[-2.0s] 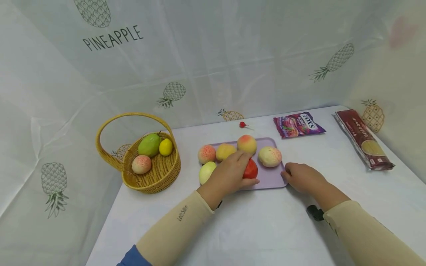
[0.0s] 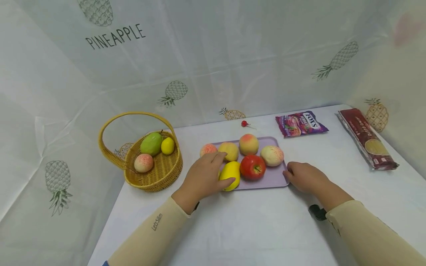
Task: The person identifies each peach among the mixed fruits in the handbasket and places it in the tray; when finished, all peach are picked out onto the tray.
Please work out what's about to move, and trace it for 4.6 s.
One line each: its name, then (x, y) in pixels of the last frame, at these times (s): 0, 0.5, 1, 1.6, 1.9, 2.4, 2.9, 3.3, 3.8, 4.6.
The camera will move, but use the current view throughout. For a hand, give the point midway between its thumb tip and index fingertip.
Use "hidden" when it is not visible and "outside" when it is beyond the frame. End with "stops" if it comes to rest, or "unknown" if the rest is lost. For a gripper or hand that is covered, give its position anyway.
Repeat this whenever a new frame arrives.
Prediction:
pink speckled peach: (143, 163) (143, 163) (143, 163) (145, 161) (146, 161) (147, 160) (147, 160) (148, 160) (148, 158) (168, 149)
left hand: (231, 170) (202, 162) (188, 157) (164, 154) (158, 155) (152, 162) (149, 167) (146, 164) (147, 161) (168, 148)

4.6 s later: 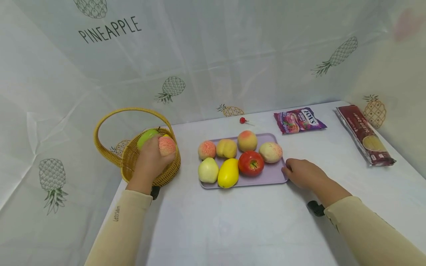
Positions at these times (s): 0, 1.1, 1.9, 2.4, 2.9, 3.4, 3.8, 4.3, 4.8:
pink speckled peach: (166, 146) (192, 145) (208, 146) (223, 147) (238, 153) (251, 158) (263, 161) (275, 164) (279, 167)
left hand: (166, 146) (194, 145) (211, 146) (226, 147) (242, 154) (255, 159) (266, 161) (279, 165) (281, 169)

